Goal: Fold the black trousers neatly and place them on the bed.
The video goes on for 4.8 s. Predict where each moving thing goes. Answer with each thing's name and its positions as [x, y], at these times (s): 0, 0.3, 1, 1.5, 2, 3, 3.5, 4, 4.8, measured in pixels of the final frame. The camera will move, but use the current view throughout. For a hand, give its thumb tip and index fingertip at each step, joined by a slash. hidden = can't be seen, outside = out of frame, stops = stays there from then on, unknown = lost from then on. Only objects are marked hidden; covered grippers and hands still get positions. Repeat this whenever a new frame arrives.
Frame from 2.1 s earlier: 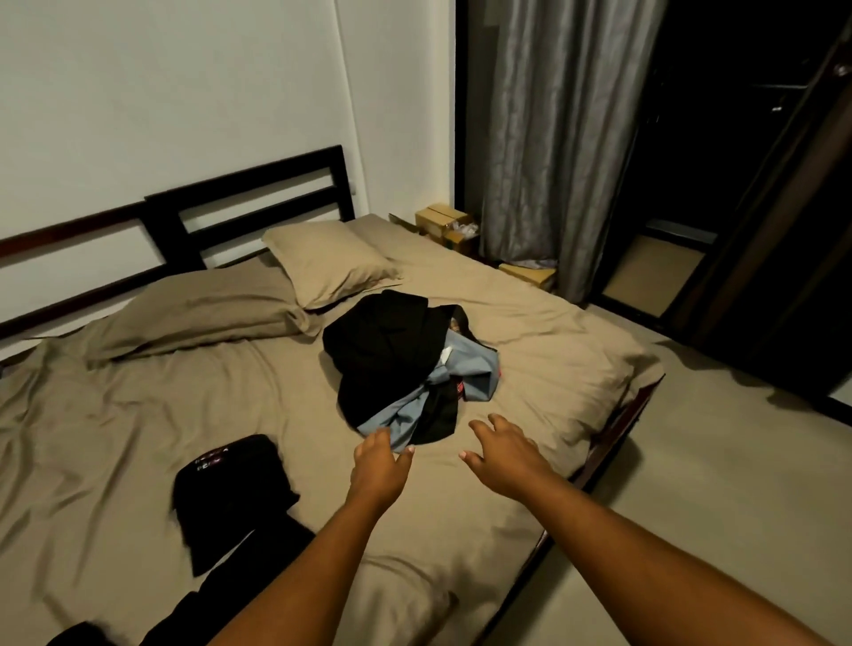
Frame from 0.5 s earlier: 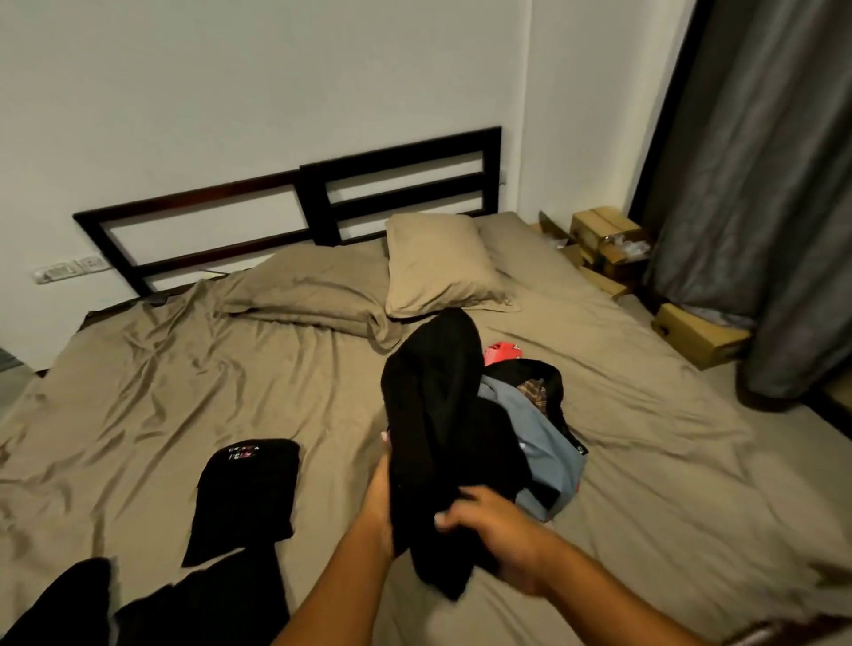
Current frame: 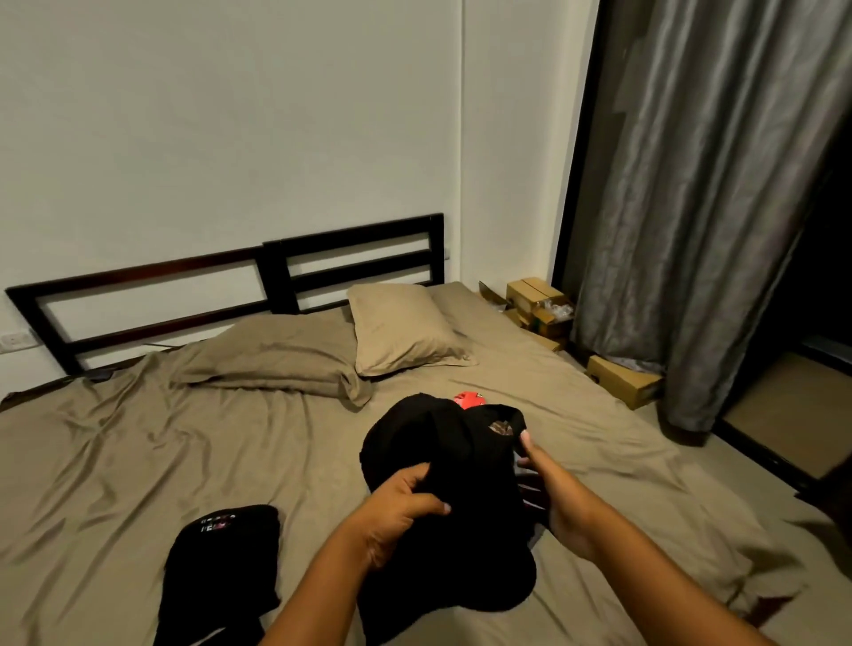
black trousers with white waistband lettering: [455, 513] [414, 520] [432, 522] [509, 418] [524, 211] [594, 168] [614, 173] [643, 218] [718, 268]
left hand: [444, 513]/[467, 486] [422, 642]/[437, 624] [379, 441]/[392, 428] [435, 276]/[447, 264] outside outside outside outside outside
right hand: [513, 437]/[498, 469] [457, 476]/[451, 469] [431, 355]/[405, 356] [566, 259]/[526, 256] outside outside outside outside outside/[781, 257]

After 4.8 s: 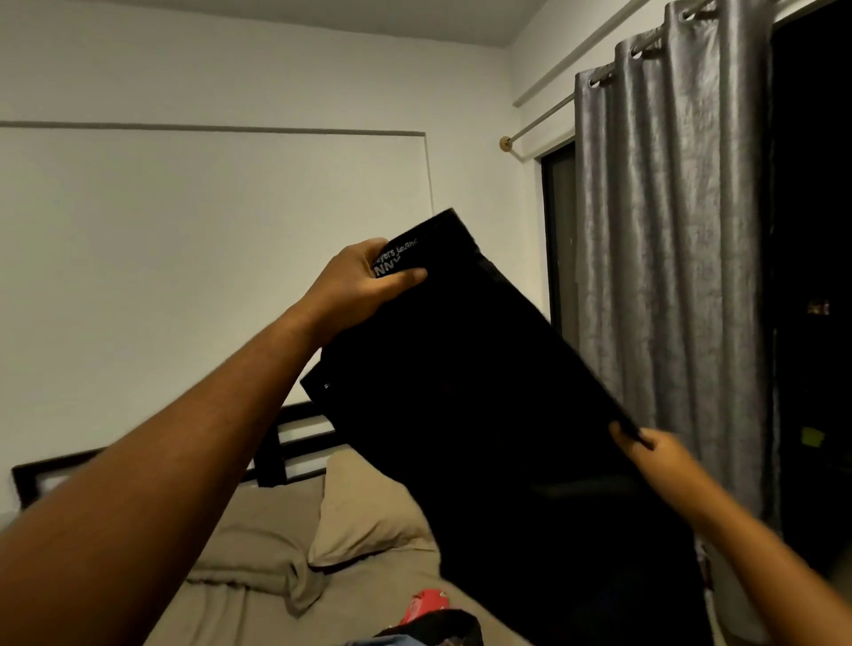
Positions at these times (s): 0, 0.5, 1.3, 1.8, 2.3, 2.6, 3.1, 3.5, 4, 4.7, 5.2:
black trousers with white waistband lettering: [526, 480] outside outside outside outside outside outside outside outside outside outside
left hand: [427, 272]/[413, 269] [234, 630]/[236, 636] outside outside outside outside outside outside outside outside outside
right hand: [616, 436]/[612, 459] [431, 576]/[446, 551] outside outside outside outside outside outside outside outside outside

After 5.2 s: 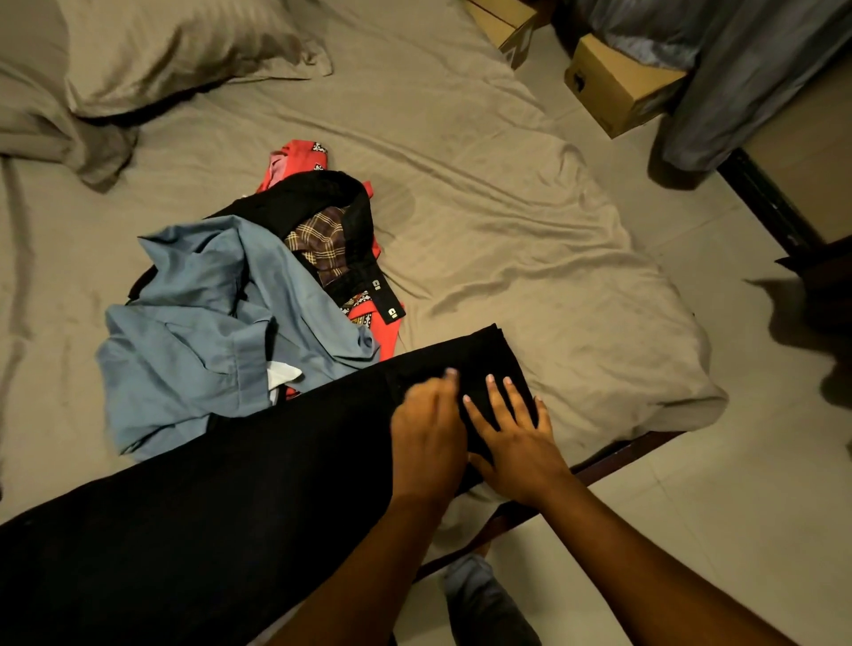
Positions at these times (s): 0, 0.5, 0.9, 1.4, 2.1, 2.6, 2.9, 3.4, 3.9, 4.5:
black trousers with white waistband lettering: [246, 499] [241, 504] [129, 579] [119, 588] [144, 581] outside [147, 597] [121, 621] outside [91, 642]
left hand: [455, 412]/[446, 372] [431, 418]/[416, 374] [327, 420]/[369, 416] [268, 456]/[279, 445] [331, 474]/[296, 432] [143, 547]/[208, 527] [185, 561]/[193, 569] [220, 574]/[216, 526] outside [69, 606]/[59, 596]
right hand: [470, 451]/[472, 399] [491, 427]/[521, 385] [372, 515]/[362, 425] [326, 520]/[333, 450] [357, 476]/[357, 445] [168, 621]/[168, 534] [238, 582]/[250, 527] [264, 565]/[272, 535] outside/[44, 591] [96, 528]/[117, 472]

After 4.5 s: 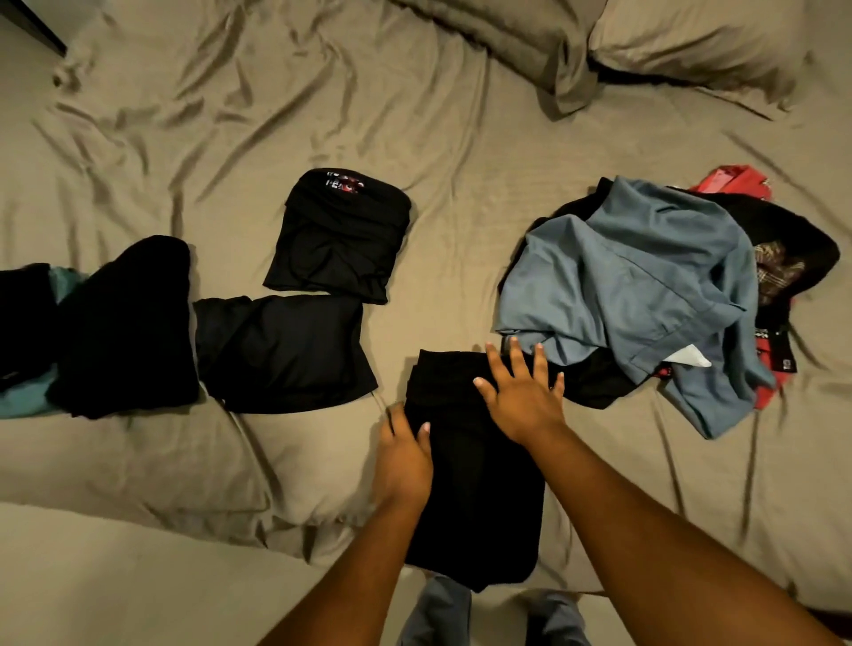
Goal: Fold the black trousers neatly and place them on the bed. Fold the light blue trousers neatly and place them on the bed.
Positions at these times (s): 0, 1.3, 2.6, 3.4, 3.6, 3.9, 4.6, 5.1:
black trousers with white waistband lettering: [475, 466] [478, 460] [447, 266] [547, 271] stops
light blue trousers: [632, 290] [632, 290] [632, 290] [663, 301] [770, 326] outside outside outside
left hand: [423, 421]/[400, 406] [444, 432]/[411, 435] [438, 308]/[404, 276] [782, 443]/[684, 317] outside unknown
right hand: [475, 377]/[492, 343] [511, 438]/[530, 433] [485, 293]/[510, 264] outside/[821, 325] outside unknown

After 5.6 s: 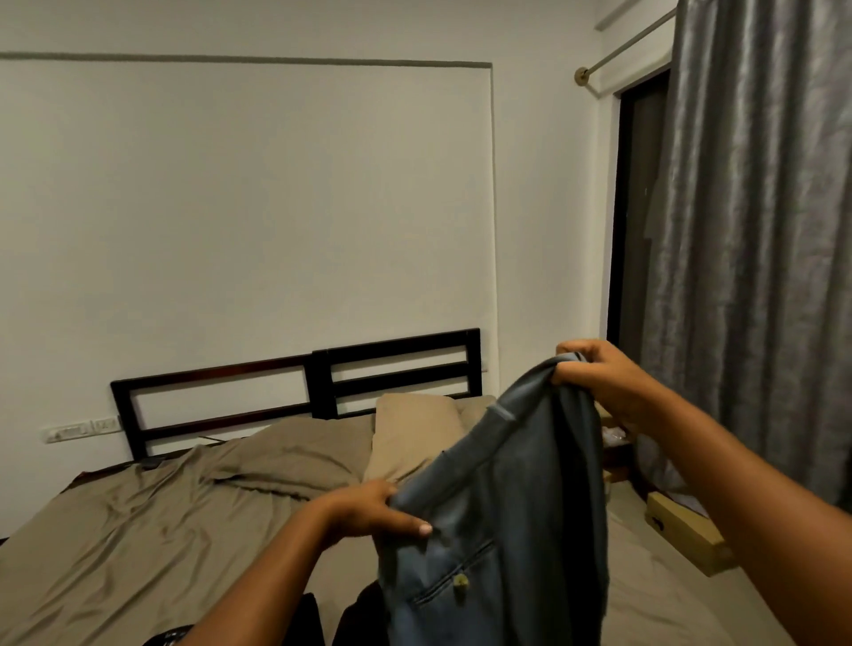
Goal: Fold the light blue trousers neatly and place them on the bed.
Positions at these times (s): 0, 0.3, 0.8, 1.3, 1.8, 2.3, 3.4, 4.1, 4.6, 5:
light blue trousers: [499, 533] [484, 528] [467, 452] [465, 424] [485, 421] [506, 429] [567, 440] outside outside outside
left hand: [431, 520]/[418, 522] [375, 439]/[343, 442] [342, 326]/[323, 335] [338, 279]/[325, 282] [467, 206]/[465, 227] [502, 262]/[479, 239] [471, 266]/[451, 279] outside outside outside
right hand: [548, 378]/[560, 386] [574, 408]/[591, 411] [600, 295]/[624, 312] [613, 257]/[610, 253] [473, 215]/[473, 209] [516, 251]/[501, 212] [654, 421]/[667, 451] outside outside outside

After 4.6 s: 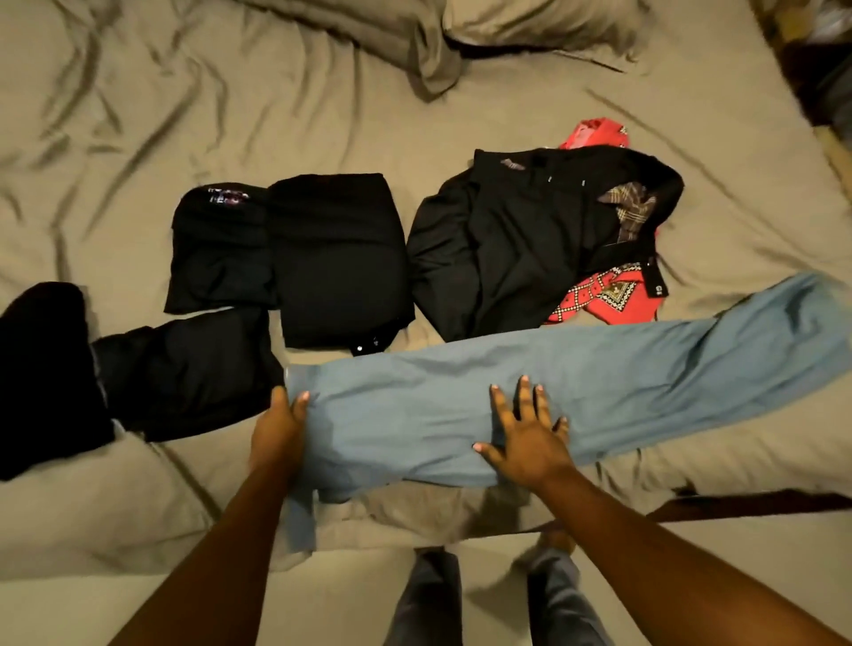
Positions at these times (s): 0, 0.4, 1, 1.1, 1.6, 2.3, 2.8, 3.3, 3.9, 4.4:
light blue trousers: [539, 400] [534, 401] [529, 405] [539, 398] [561, 392] [589, 388] [588, 389] [601, 384] [530, 399] [511, 406]
left hand: [298, 394]/[287, 405] [433, 429]/[416, 390] [490, 422]/[469, 377] [544, 430]/[531, 382] [643, 459]/[650, 413] [724, 416]/[703, 383] [720, 396]/[727, 360] [695, 340]/[705, 369] [701, 396]/[664, 372] [555, 362]/[570, 382]
right hand: [471, 445]/[493, 387] [459, 455]/[478, 399] [736, 387]/[760, 375] [770, 374]/[792, 379] [833, 380]/[830, 396] outside/[833, 383] outside/[827, 375] [721, 449]/[701, 394] [730, 401]/[734, 397] [594, 421]/[601, 362]

